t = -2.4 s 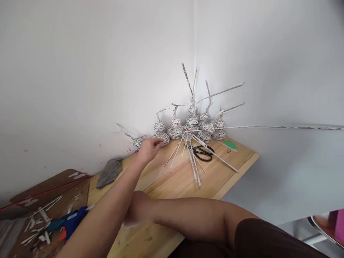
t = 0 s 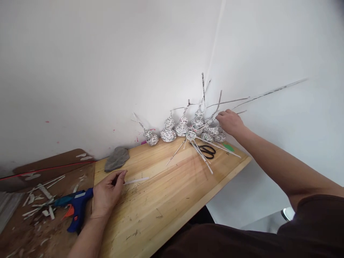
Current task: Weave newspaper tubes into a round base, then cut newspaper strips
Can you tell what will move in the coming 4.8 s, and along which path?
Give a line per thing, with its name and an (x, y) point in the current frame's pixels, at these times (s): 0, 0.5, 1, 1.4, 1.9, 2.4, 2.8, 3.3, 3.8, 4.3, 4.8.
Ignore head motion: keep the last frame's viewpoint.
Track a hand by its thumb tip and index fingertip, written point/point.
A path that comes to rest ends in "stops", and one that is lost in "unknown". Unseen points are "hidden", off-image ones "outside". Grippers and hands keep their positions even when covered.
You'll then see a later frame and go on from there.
woven newspaper base with long spokes: (191, 135) (183, 140) (183, 140) (183, 140) hidden hidden hidden hidden hidden hidden hidden
blue hot glue gun: (76, 204) (76, 204) (76, 204) (76, 204) (76, 204) (76, 204) (76, 204) (76, 204) (52, 220) outside hidden
left hand: (125, 173)/(124, 173) (121, 170)/(125, 172) (115, 170)/(120, 175) (73, 247)/(82, 241) outside unknown

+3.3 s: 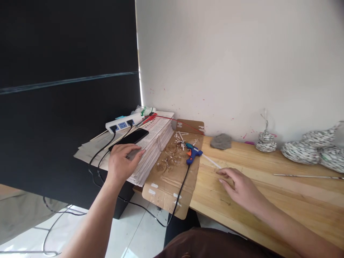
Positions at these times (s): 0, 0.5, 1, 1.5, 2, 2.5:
printed newspaper sheet: (145, 140) (145, 140) (145, 140) (145, 140) (141, 138) (145, 132)
blue hot glue gun: (193, 152) (190, 151) (184, 150) (175, 149) stops
left hand: (143, 150)/(141, 149) (142, 151)/(142, 150) (142, 151)/(139, 145) (134, 152)/(132, 152) (122, 148)/(123, 150) (109, 148)/(114, 147)
right hand: (222, 178)/(218, 174) (205, 162)/(197, 157) (199, 160)/(193, 156) (193, 161)/(195, 165) (175, 154)/(174, 154) (177, 131)/(173, 125)

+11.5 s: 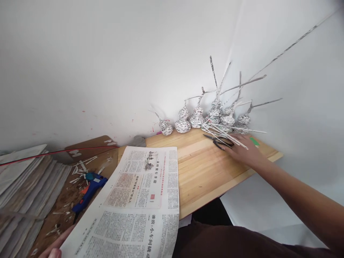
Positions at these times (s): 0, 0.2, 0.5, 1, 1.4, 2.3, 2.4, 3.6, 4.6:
printed newspaper sheet: hidden (138, 209) (139, 211) (132, 206) (132, 206) (135, 220) (131, 205) (144, 213) (154, 158)
right hand: (223, 146)/(223, 139) (217, 160)/(216, 161) (185, 162)/(185, 164) (169, 158)/(171, 149) (171, 154)/(171, 149) (167, 156)/(167, 153) (168, 154)/(171, 153) unknown

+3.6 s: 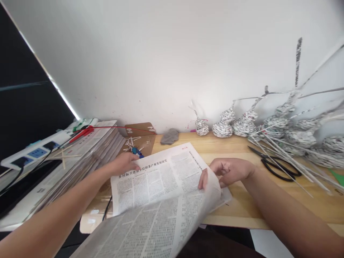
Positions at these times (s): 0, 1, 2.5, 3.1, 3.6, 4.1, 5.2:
printed newspaper sheet: (164, 197) (183, 154) (184, 153) (180, 153) (182, 152) (184, 151) (183, 156)
blue hot glue gun: (137, 152) (137, 152) (118, 168) stops
left hand: (141, 169)/(140, 168) (159, 101)/(156, 101) (94, 183)/(103, 171) (151, 185)/(156, 179) (173, 154)/(170, 140) (180, 160)/(176, 149) (163, 218)/(170, 198)

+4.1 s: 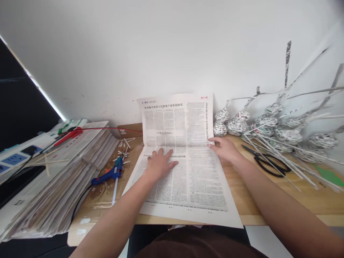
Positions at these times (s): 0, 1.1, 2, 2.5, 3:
printed newspaper sheet: (180, 152) (180, 157) (182, 126) (183, 130) hidden
left hand: (177, 161)/(172, 150) (161, 222)/(168, 201) (200, 198)/(201, 177) (137, 153)/(138, 146) (167, 185)/(170, 165)
right hand: (209, 144)/(209, 141) (213, 139)/(212, 139) (200, 153)/(202, 162) (201, 150)/(202, 156) unknown

